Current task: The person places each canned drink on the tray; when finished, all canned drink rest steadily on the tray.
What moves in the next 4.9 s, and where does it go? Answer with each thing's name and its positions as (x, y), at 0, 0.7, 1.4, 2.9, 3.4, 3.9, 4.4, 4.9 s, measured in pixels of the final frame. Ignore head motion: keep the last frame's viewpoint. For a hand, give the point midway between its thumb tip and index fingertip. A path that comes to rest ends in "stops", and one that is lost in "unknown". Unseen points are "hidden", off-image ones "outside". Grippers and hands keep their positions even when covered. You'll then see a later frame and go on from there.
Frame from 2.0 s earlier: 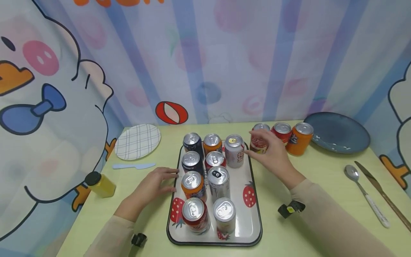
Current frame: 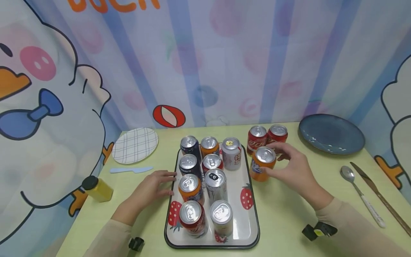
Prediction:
orange soda can: (262, 164) (235, 174) stops
red cola can: (277, 136) (277, 136) (276, 140) (260, 181) (241, 197) stops
right hand: (260, 155) (233, 166) (266, 137) (259, 171) (238, 187) (248, 168) (261, 131) (251, 132)

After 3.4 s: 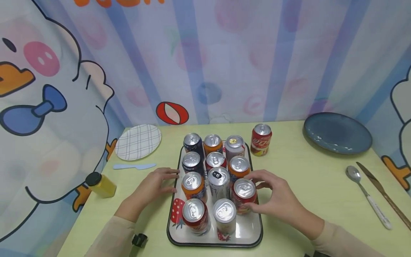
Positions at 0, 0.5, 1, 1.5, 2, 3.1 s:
red cola can: (261, 139) (261, 139) (261, 139) (261, 140) (266, 149) (258, 216)
right hand: (241, 186) (252, 167) (265, 130) (255, 130) (260, 140) (250, 207)

